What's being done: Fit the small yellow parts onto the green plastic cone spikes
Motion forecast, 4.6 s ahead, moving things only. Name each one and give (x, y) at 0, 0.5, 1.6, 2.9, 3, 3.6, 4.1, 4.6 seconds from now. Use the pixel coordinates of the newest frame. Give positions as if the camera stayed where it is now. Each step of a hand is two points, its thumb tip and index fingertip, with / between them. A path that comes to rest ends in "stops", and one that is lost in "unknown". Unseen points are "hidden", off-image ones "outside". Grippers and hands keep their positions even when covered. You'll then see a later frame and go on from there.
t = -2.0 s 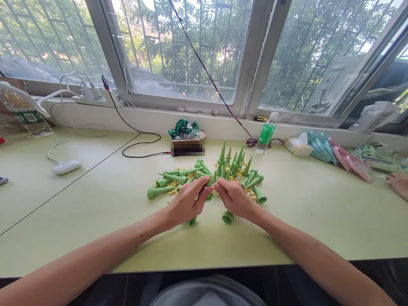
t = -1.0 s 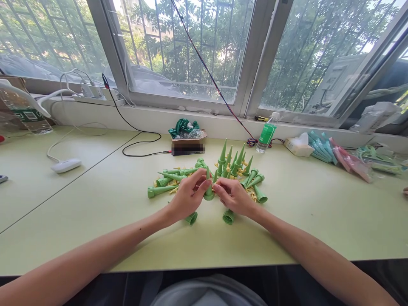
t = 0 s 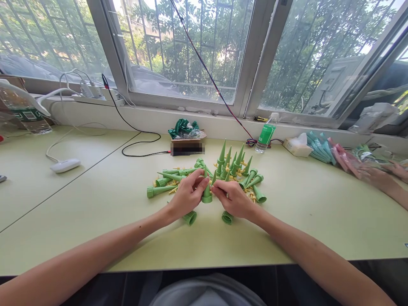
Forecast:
left hand: (210, 179)/(207, 185) (209, 188)/(211, 188) (209, 175)/(204, 180) (206, 178)/(205, 180) (206, 178)/(204, 179) (206, 181)/(205, 182) (206, 183)/(205, 185) (206, 186)/(209, 189)
right hand: (213, 189)/(225, 196) (212, 185)/(219, 197) (213, 190)/(215, 195) (210, 192)/(209, 186) (211, 192)/(209, 186) (210, 193)/(209, 190) (210, 195)/(208, 191) (212, 191)/(221, 201)

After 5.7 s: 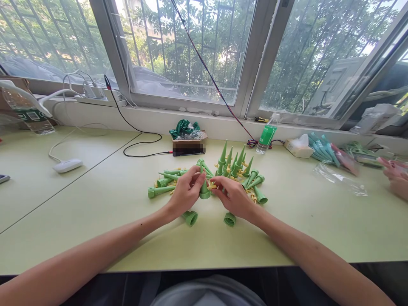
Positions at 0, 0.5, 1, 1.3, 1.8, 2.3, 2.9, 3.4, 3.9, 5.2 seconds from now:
green plastic cone spike: (204, 186) (205, 188) (207, 187) (211, 185) (207, 186) (205, 186) (214, 186) (216, 189) (211, 188) (211, 189)
left hand: (206, 174)/(204, 180) (207, 177)/(206, 180) (208, 185)/(209, 185) (209, 189)/(214, 189) (208, 181)/(207, 184) (209, 175)/(206, 179) (213, 192)/(218, 189) (213, 194)/(222, 190) (215, 184)/(213, 180) (215, 182)/(211, 183)
right hand: (212, 189)/(209, 184) (214, 189)/(210, 187) (215, 189)/(212, 195) (215, 188)/(219, 197) (213, 187)/(216, 195) (213, 191)/(216, 195) (217, 182)/(226, 197) (216, 181)/(226, 197) (216, 183)/(226, 198) (216, 187)/(228, 197)

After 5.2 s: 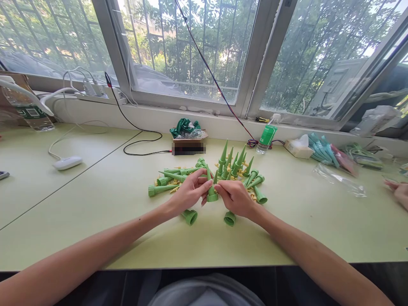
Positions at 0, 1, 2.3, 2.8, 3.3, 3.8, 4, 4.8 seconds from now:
left hand: (216, 181)/(211, 182) (214, 187)/(216, 186) (214, 180)/(218, 179) (214, 180)/(212, 181) (213, 191)/(206, 194) (208, 191)/(210, 189) (209, 192)/(211, 189) (201, 173)/(201, 176)
right hand: (217, 186)/(228, 196) (216, 182)/(223, 196) (215, 192)/(223, 201) (216, 185)/(225, 195) (231, 169)/(232, 179) (242, 164)/(239, 168) (239, 164)/(238, 170) (235, 168)/(235, 174)

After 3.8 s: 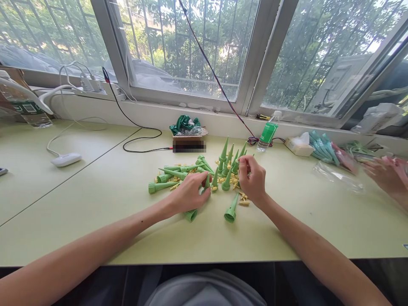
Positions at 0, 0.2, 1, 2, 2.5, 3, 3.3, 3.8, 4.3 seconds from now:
small yellow plastic part: hidden hidden hidden hidden hidden (198, 164) (209, 175) (215, 180) (222, 171)
left hand: (208, 188)/(210, 187) (209, 189)/(211, 186) (201, 170)/(201, 174) (195, 180)/(193, 186) (197, 171)/(194, 176) (195, 162)/(193, 166) (202, 177)/(205, 177) (208, 185)/(215, 184) (206, 172)/(205, 172)
right hand: (242, 161)/(239, 166) (240, 161)/(239, 167) (235, 165)/(235, 171) (227, 172)/(227, 179) (227, 172)/(227, 180) (223, 176)/(223, 182) (217, 184)/(214, 178) (217, 186)/(211, 182) (226, 175)/(220, 172)

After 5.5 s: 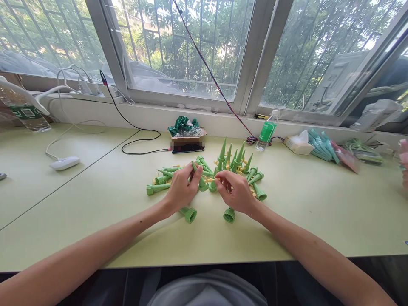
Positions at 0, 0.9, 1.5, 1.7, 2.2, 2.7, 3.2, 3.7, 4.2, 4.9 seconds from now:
left hand: (202, 168)/(198, 178) (205, 172)/(201, 181) (205, 172)/(202, 180) (205, 173)/(202, 181) (206, 176)/(204, 181) stops
right hand: (217, 181)/(216, 183) (214, 185)/(211, 185) stops

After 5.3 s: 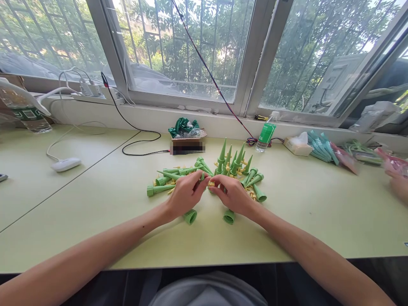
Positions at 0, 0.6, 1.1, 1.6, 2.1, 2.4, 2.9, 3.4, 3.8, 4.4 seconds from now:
right hand: (212, 187)/(210, 187) (212, 187)/(215, 194) (212, 188)/(213, 191) (212, 188)/(218, 196) (212, 190)/(213, 191) (212, 190)/(214, 195) (212, 190)/(217, 196) (211, 190)/(213, 189) (210, 190)/(215, 194) (207, 188)/(212, 193)

